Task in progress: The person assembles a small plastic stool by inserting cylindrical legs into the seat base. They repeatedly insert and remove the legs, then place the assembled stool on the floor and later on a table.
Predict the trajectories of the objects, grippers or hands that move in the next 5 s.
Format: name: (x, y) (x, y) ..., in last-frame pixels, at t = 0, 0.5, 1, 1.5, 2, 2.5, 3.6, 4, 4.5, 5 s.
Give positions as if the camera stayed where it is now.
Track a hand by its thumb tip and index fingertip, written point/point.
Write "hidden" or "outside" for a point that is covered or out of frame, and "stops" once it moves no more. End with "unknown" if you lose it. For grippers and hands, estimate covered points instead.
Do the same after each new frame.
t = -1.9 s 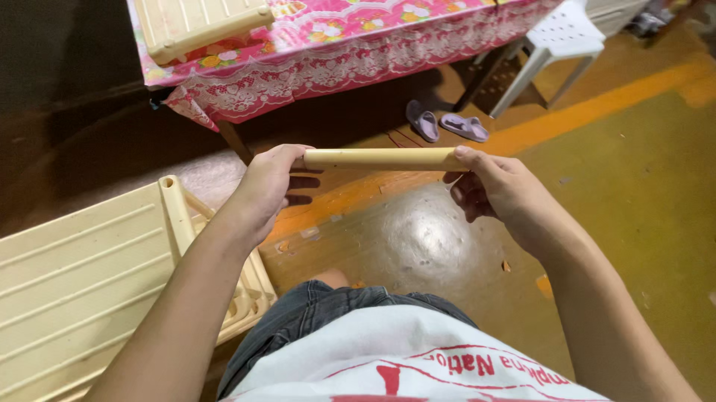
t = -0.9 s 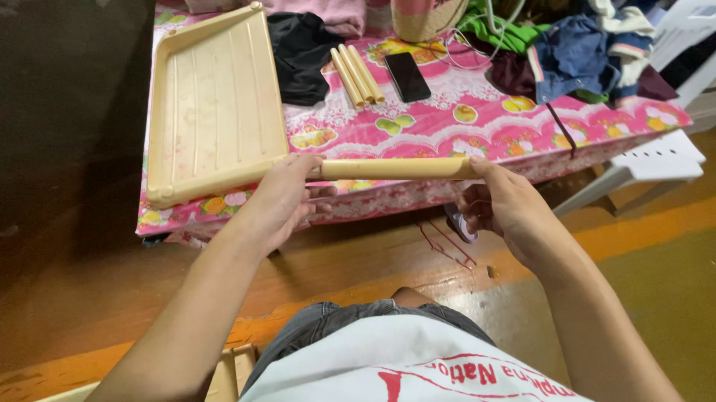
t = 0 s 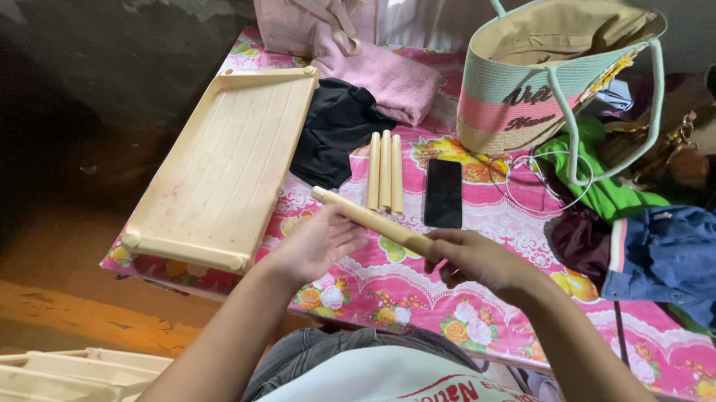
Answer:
cream plastic tube leg: (375, 222) (385, 179) (404, 185) (400, 181) (412, 183) stops
left hand: (342, 205)/(358, 214) (387, 211)/(393, 219) (367, 204)/(370, 201) (368, 208)/(372, 207) (363, 206)/(364, 212) (347, 171)/(364, 170) (259, 296)/(292, 282) outside outside outside
right hand: (428, 250)/(416, 256) (391, 242)/(392, 242) (404, 229)/(407, 235) (401, 230)/(413, 218) (404, 233)/(416, 220) (432, 189)/(421, 184) (380, 294)/(355, 283) outside outside outside

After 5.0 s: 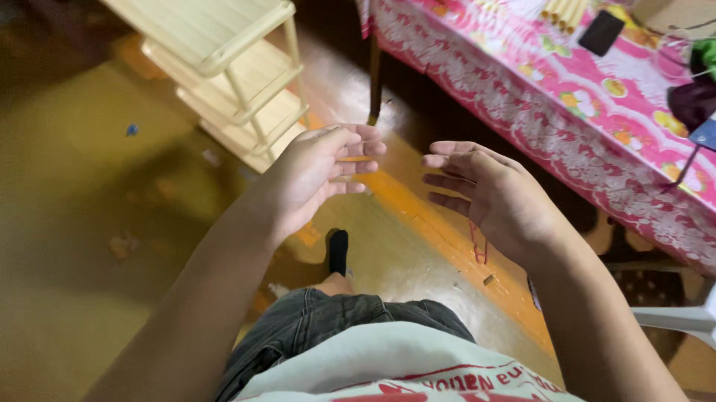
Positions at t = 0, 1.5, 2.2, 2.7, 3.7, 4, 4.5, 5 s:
cream plastic tiered rack: (235, 89) (235, 89) (235, 89) (235, 89) (197, 74) stops
left hand: (351, 133)/(374, 136) (102, 74)/(136, 84) (165, 27)/(186, 41) (216, 63)/(229, 74) (234, 94)/(240, 101) (234, 95)/(239, 103) (239, 106)/(259, 91) (243, 112)/(268, 99)
right hand: (464, 153)/(437, 149) (155, 37)/(152, 50) (206, 0)/(203, 8) (250, 67)/(249, 74) (263, 110)/(259, 114) (265, 113)/(267, 114) (280, 114)/(272, 113) (286, 112)/(269, 117)

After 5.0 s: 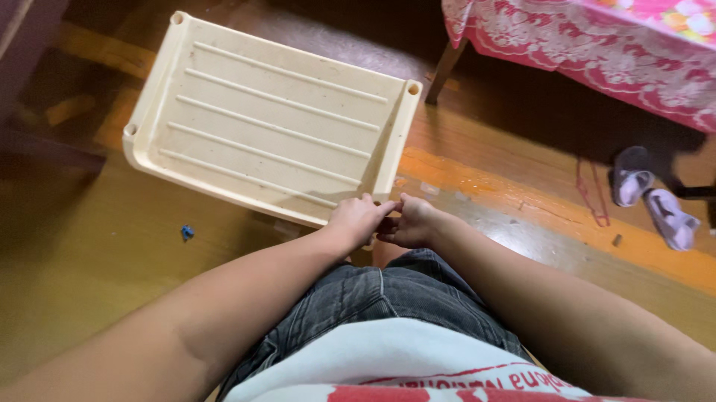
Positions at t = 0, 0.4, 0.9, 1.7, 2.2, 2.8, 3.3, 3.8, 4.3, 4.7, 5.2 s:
cream ribbed plastic shelf tray: (274, 123) (284, 121) (283, 121) (288, 119) (368, 116) (384, 124) (355, 100) (356, 94) (354, 85) (363, 78) (352, 74)
cream plastic tiered rack: (285, 207) (286, 205) (285, 207) (281, 207) (364, 204) (362, 215) (309, 197) (302, 176) (263, 165) (260, 159) (272, 178)
left hand: (373, 232)/(396, 203) (381, 220)/(384, 216) (372, 226)/(382, 215) (347, 226)/(364, 188) (293, 197)/(282, 175) (261, 173)/(241, 167) (260, 161)/(263, 164) (274, 168)/(283, 170) (267, 148)/(275, 156) (272, 138)/(279, 143) (271, 146)/(280, 156)
right hand: (405, 196)/(381, 208) (378, 209)/(374, 211) (371, 203)/(366, 205) (420, 166)/(407, 175) (505, 140)/(493, 148) (407, 174)/(412, 173) (336, 185)/(342, 194) (326, 190)/(324, 190) (335, 173)/(327, 177) (303, 171)/(297, 179) (297, 171)/(293, 183)

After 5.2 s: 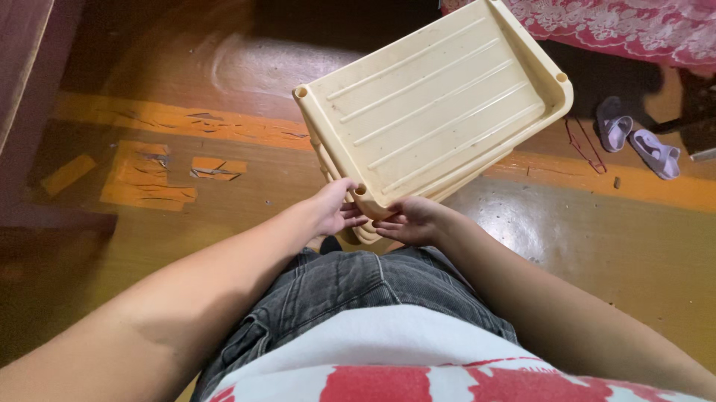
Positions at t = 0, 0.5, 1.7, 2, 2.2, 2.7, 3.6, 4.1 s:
cream ribbed plastic shelf tray: (431, 106) (421, 116) (420, 151) (408, 156) (404, 158) (412, 163) (408, 172) (432, 189)
cream plastic tiered rack: (364, 218) (386, 215) (444, 240) (427, 250) (423, 253) (427, 264) (415, 255) (447, 269)
left hand: (355, 186)/(359, 193) (338, 185)/(326, 183) (382, 223)/(384, 231) (361, 221)/(363, 217) (354, 221)/(352, 219) (388, 235)/(383, 231) (465, 238)/(464, 237) (524, 253)/(502, 247)
right hand: (386, 206)/(377, 217) (435, 189)/(431, 197) (536, 194)/(534, 188) (523, 215)/(527, 211) (514, 225)/(515, 228) (514, 236)/(509, 237) (540, 233)/(527, 221) (537, 213)/(519, 214)

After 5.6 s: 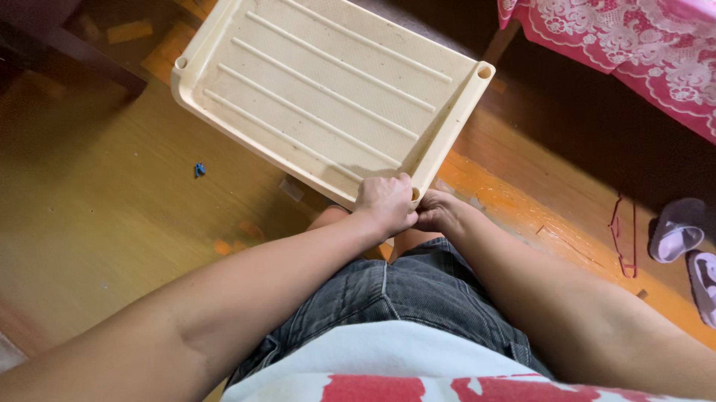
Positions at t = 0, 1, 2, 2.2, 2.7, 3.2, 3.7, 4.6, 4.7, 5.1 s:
cream ribbed plastic shelf tray: (330, 89) (323, 88) (307, 89) (299, 91) (309, 117) (309, 118) (325, 108) (321, 122) (316, 124) (325, 124)
cream plastic tiered rack: (319, 179) (312, 183) (303, 178) (300, 183) (366, 222) (378, 232) (343, 238) (310, 250) (302, 248) (318, 244)
left hand: (414, 214)/(399, 192) (410, 198)/(405, 166) (390, 214)/(382, 174) (378, 216)/(369, 181) (363, 227)/(352, 212) (331, 249)/(323, 225) (276, 220)/(281, 207) (356, 256)/(348, 242) (371, 249)/(358, 238) (383, 247)/(369, 241)
right hand: (396, 188)/(392, 191) (389, 178)/(386, 190) (388, 188)/(385, 208) (415, 177)/(404, 184) (441, 123)/(443, 127) (418, 164)/(417, 177) (405, 209)/(404, 218) (415, 235)/(402, 239) stops

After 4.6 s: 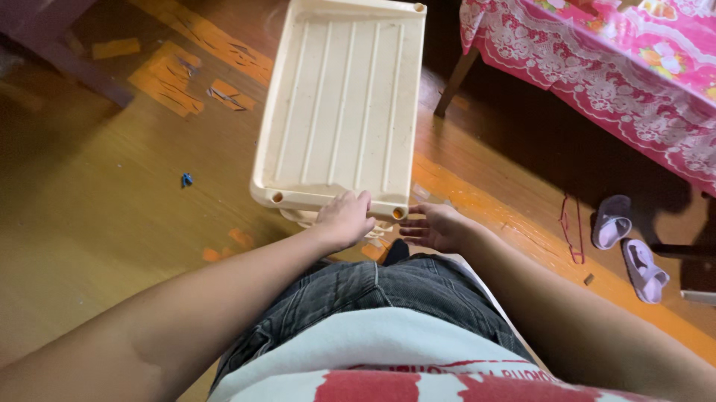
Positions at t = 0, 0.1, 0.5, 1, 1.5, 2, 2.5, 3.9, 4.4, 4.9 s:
cream ribbed plastic shelf tray: (341, 106) (339, 106) (343, 109) (341, 110) (342, 99) (332, 93) (330, 90) (362, 96) (352, 96) (352, 95)
cream plastic tiered rack: (324, 221) (318, 217) (329, 218) (325, 219) (319, 213) (309, 202) (306, 201) (346, 219) stops
left hand: (369, 221)/(360, 212) (382, 214)/(369, 209) (390, 217)/(377, 215) (376, 206)/(383, 216) (374, 195)/(385, 201) (368, 180)/(374, 193) (361, 176)/(364, 192) (317, 202)/(310, 212) (274, 174)/(275, 175) (286, 196)/(274, 182)
right hand: (417, 207)/(405, 214) (416, 209)/(404, 211) (416, 212)/(404, 210) (410, 210)/(400, 224) (404, 204)/(384, 219) (357, 189)/(358, 194) (360, 192)/(369, 196) (415, 179)/(416, 186) (422, 182)/(420, 186) (426, 180)/(425, 183)

